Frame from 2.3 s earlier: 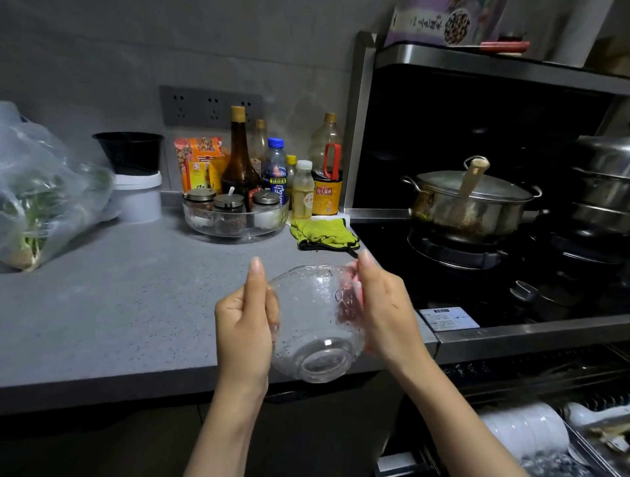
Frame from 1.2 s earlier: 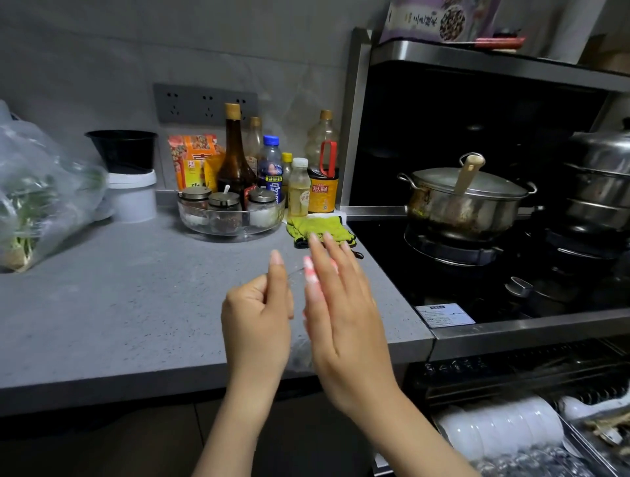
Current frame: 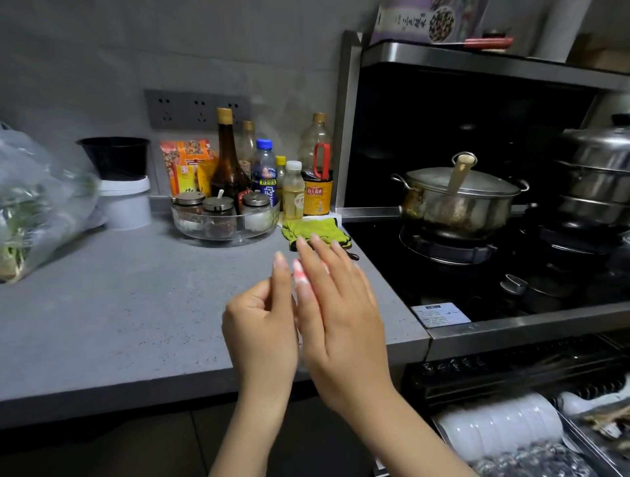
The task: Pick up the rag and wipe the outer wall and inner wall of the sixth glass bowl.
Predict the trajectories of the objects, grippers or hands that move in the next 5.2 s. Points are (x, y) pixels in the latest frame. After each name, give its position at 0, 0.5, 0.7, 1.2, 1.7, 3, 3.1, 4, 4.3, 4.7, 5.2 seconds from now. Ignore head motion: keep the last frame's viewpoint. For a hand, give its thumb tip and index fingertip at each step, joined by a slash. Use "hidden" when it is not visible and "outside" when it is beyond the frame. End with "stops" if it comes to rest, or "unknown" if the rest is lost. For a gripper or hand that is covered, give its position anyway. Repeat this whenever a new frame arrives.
clear glass bowl: (299, 329) (302, 321) (307, 313) (323, 331) (306, 318) (319, 313) (315, 309) (313, 303) (303, 304) (296, 318) (292, 308)
pink and white striped rag: (299, 273) (307, 267) (345, 283) (348, 278) (323, 284) (365, 303) (361, 305) (284, 321) (296, 323) (302, 325) (302, 310)
left hand: (288, 258)/(300, 317) (286, 255)/(291, 318) (257, 259)/(258, 320) (323, 255)/(297, 308) (268, 264)/(279, 327) (307, 286)/(318, 270) (297, 303)/(299, 256) (272, 288)/(284, 263) (271, 296)/(277, 259) (259, 295)/(273, 267) (262, 283)/(275, 257)
right hand: (303, 281)/(296, 236) (317, 264)/(296, 236) (350, 244)/(325, 280) (337, 249)/(333, 307) (326, 274)/(318, 233) (362, 276)/(361, 317) (359, 277)/(357, 319) (285, 373)/(266, 312) (323, 363)/(295, 335) (323, 359)/(299, 342) (324, 344)/(298, 323)

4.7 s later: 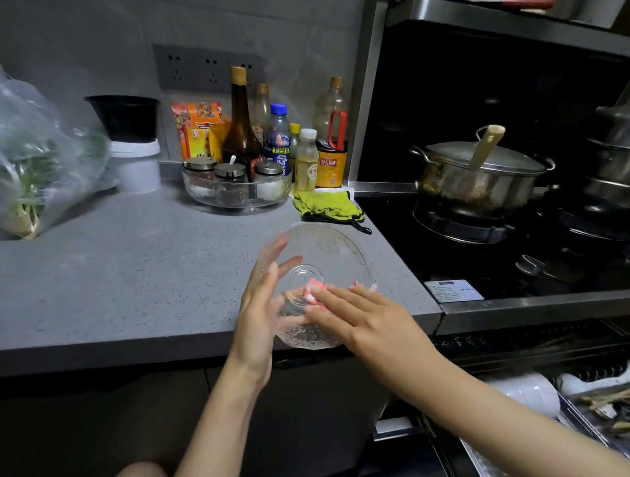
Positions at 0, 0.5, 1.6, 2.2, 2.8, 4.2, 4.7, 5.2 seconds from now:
clear glass bowl: (313, 283) (309, 274) (326, 261) (322, 265) (310, 274) (334, 277) (325, 246) (304, 239)
pink and white striped rag: (317, 292) (317, 278) (311, 304) (298, 281) (323, 273) (304, 285) (339, 266) (345, 265)
left hand: (277, 259)/(291, 232) (280, 247)/(293, 222) (306, 264)/(300, 230) (284, 250)/(299, 227) (275, 246)/(292, 222) (291, 248)/(319, 236) (262, 226)/(306, 225) (251, 214)/(267, 235)
right hand: (338, 326)/(313, 309) (339, 312)/(313, 290) (318, 317)/(287, 295) (312, 318)/(286, 290) (341, 310)/(315, 291) (338, 318)/(296, 278) (318, 268)/(314, 251) (334, 230)/(326, 249)

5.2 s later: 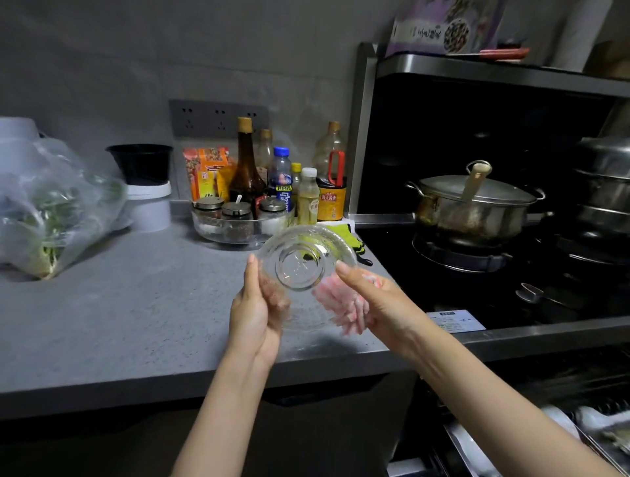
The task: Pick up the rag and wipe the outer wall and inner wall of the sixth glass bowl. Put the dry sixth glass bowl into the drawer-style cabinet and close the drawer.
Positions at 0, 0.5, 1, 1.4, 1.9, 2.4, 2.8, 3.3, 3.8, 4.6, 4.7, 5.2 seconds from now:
clear glass bowl: (306, 275) (301, 281) (295, 268) (301, 270) (314, 264) (309, 248) (290, 262) (358, 287) (583, 390) outside outside outside
pink and white striped rag: (345, 300) (307, 252) (321, 258) (324, 252) (311, 247) (321, 268) (389, 282) (401, 314) stops
left hand: (256, 254)/(271, 272) (260, 248)/(274, 275) (245, 238)/(266, 263) (252, 238)/(271, 264) (284, 226)/(310, 236) (256, 227)/(277, 246) (244, 234)/(255, 258) (322, 252)/(320, 282) (545, 351)/(536, 383) outside/(538, 430) outside/(539, 434) outside/(541, 440)
right hand: (333, 268)/(326, 285) (309, 279)/(301, 247) (322, 277)/(318, 249) (324, 280)/(320, 246) (303, 260)/(295, 242) (322, 288)/(307, 258) (392, 289)/(386, 262) (423, 302)/(414, 278) outside/(596, 360) outside/(624, 430) outside/(620, 442) (605, 457)/(600, 460)

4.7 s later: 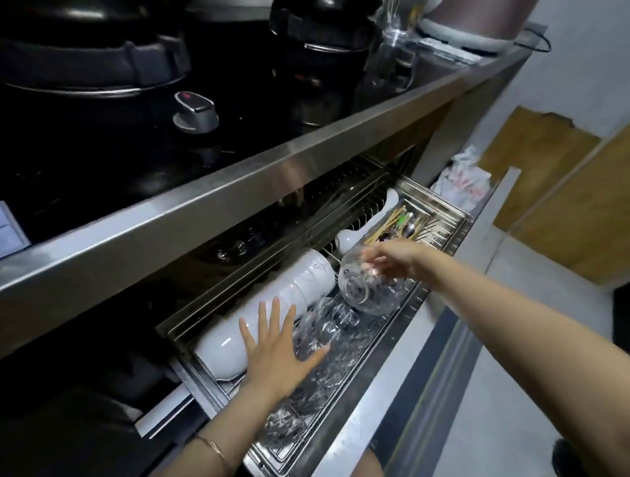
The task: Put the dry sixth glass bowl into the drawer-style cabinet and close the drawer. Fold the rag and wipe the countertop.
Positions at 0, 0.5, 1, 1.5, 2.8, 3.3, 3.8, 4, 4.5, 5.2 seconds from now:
clear glass bowl: (376, 279) (363, 299) (361, 300) (360, 302) hidden hidden hidden hidden hidden hidden
steel dish rack drawer: (340, 315) (340, 315) (340, 315) (340, 315) (376, 402) (355, 345) (314, 279) (313, 283) (265, 298) (265, 298)
left hand: (332, 348)/(293, 297) (332, 346)/(297, 300) (332, 346)/(297, 302) (333, 347)/(296, 302) (117, 380)/(19, 264) (113, 394)/(32, 264) (117, 369)/(32, 257) (113, 363)/(35, 258) (19, 440)/(10, 288) unknown
right hand: (365, 263)/(359, 264) (350, 281)/(346, 288) (345, 290)/(348, 293) (340, 289)/(350, 288) (255, 464)/(326, 382) outside/(268, 332) (139, 369)/(207, 267) (153, 352)/(207, 266) (110, 394)/(105, 283) outside

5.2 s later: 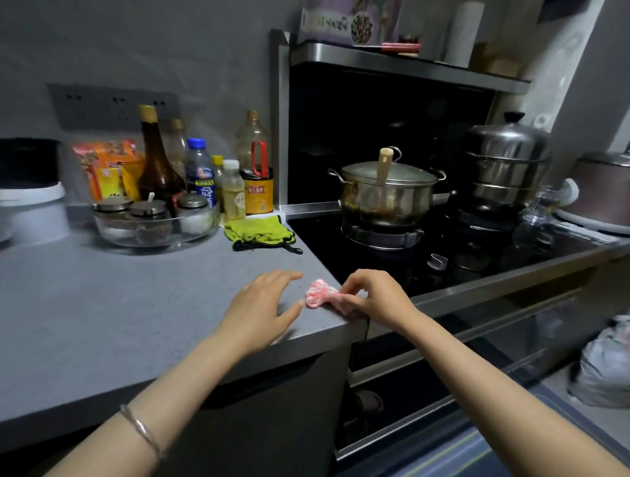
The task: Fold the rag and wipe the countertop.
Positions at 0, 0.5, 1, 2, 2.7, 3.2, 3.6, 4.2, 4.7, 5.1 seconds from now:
pink and white striped rag: (328, 296) (283, 265) (259, 262) (272, 243) (314, 243) (311, 233) (321, 236) (316, 296) (313, 280) (312, 229)
left hand: (305, 296)/(303, 272) (286, 241)/(290, 225) (247, 229)/(253, 241) (272, 178)/(274, 194) (286, 206)/(295, 201) (291, 191)/(290, 199) (282, 221)/(285, 221) (285, 275)/(279, 267) (350, 256)/(343, 261) (313, 175)/(320, 186)
right hand: (335, 300)/(342, 300) (286, 231)/(280, 230) (288, 212)/(281, 229) (282, 201)/(281, 212) (351, 170)/(341, 184) (347, 177)/(340, 177) (358, 215)/(349, 220) (350, 284)/(353, 282) (340, 241)/(345, 225) (341, 191)/(328, 192)

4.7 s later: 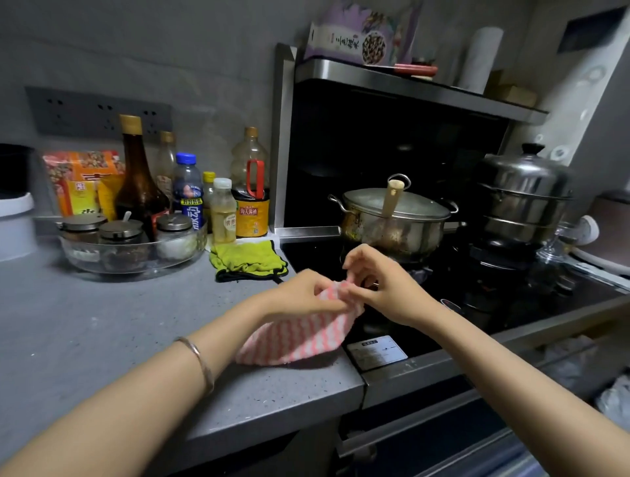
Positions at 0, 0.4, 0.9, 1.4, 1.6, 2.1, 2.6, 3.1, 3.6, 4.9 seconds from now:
pink and white striped rag: (303, 332) (303, 278) (283, 258) (297, 348) (294, 345) (297, 343) (295, 338) (297, 333) (292, 318) (8, 281)
left hand: (348, 307)/(340, 312) (307, 214)/(315, 228) (274, 193)/(288, 206) (280, 337)/(281, 351) (276, 319)/(281, 318) (283, 358)/(284, 348) (275, 337)/(280, 336) (281, 319)/(282, 312) (289, 324)/(281, 319) outside
right hand: (337, 289)/(344, 270) (342, 236)/(326, 234) (319, 203)/(317, 203) (327, 355)/(326, 348) (322, 334)/(323, 329) (311, 357)/(312, 349) (320, 343)/(319, 349) (312, 322)/(319, 325) (299, 318)/(298, 314) (32, 278)/(39, 278)

